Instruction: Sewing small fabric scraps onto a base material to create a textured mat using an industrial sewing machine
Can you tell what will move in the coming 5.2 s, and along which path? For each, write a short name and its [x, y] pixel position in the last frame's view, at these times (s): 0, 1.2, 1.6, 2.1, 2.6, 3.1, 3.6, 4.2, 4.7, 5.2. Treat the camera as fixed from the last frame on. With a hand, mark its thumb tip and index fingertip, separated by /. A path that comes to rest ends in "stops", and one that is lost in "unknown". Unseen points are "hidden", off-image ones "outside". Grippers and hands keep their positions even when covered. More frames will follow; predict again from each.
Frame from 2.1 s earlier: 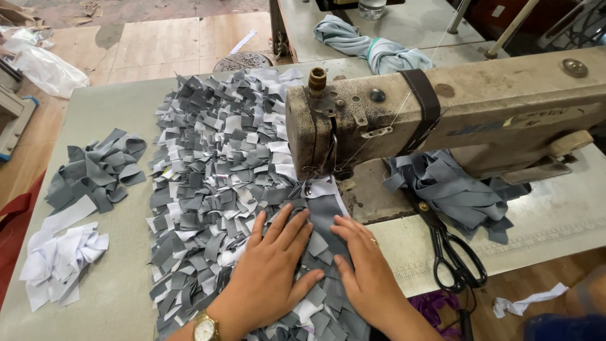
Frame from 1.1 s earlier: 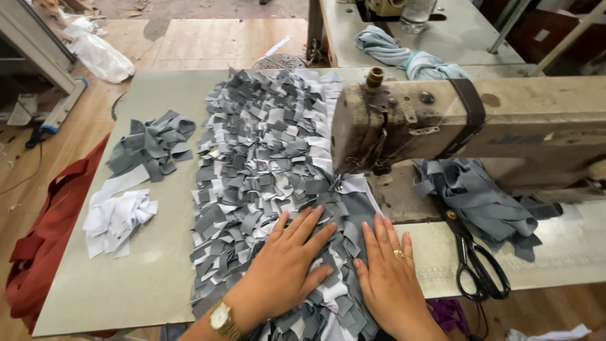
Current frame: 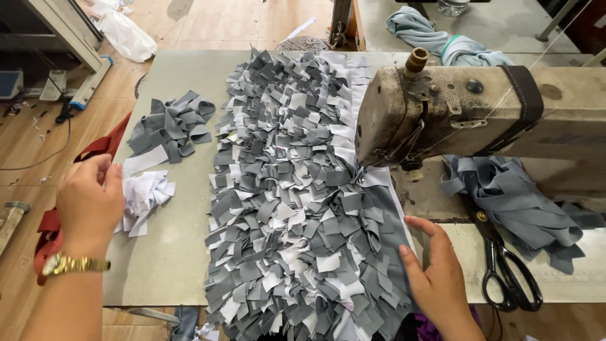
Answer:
shaggy grey and white fabric mat: [298, 194] [298, 194] [298, 194] [298, 194] [299, 181] [299, 179] stops
white fabric strip: [145, 160] [292, 239] [402, 279] [415, 251] [375, 210] [364, 189] [378, 190] [363, 185] stops
left hand: [118, 167]/[112, 161] [292, 227]/[289, 248] [403, 262]/[381, 267] [364, 217]/[362, 209] [380, 214]/[365, 199] [360, 197]/[350, 195] [381, 211]/[381, 201] [374, 227]/[372, 198] [373, 224]/[368, 202] [372, 219]/[365, 199]
right hand: [405, 247]/[411, 220] [395, 264]/[395, 226] [414, 275]/[409, 274] [428, 244]/[427, 246] [379, 200]/[372, 197] [370, 191]/[374, 184] [368, 190]/[369, 186] [367, 202]/[365, 192] [370, 200]/[367, 191] [374, 197]/[367, 185]

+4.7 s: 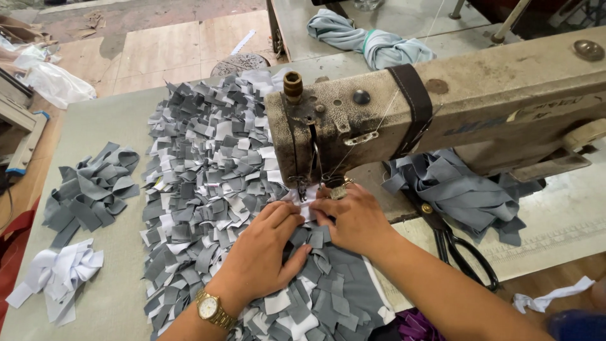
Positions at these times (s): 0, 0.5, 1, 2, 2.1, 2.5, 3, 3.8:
left hand: [311, 246]/[305, 222] [310, 240]/[303, 219] [307, 237]/[303, 212] [301, 241]/[302, 208] [300, 243]/[304, 205] [298, 243]/[305, 222] stops
right hand: [317, 214]/[312, 205] [320, 209]/[310, 200] [319, 213]/[324, 198] [311, 221]/[312, 218] [307, 227]/[304, 224] [317, 219]/[310, 218] [326, 208]/[313, 201] [329, 212]/[310, 198]

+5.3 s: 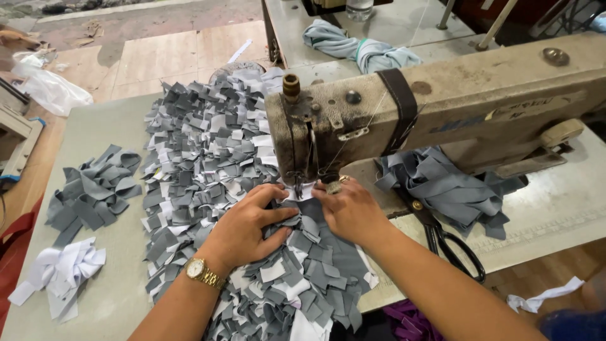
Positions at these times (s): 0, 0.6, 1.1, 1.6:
shaggy grey and white fabric mat: [241, 197] [244, 201] [233, 215] [233, 215]
white fabric strip: hidden hidden [46, 260] [19, 276]
left hand: [288, 233]/[295, 216] [271, 225]/[270, 215] [52, 282]/[43, 277] outside/[4, 278]
right hand: [326, 202]/[317, 195] [314, 224]/[312, 214] [302, 233]/[309, 227] [299, 253]/[299, 231]

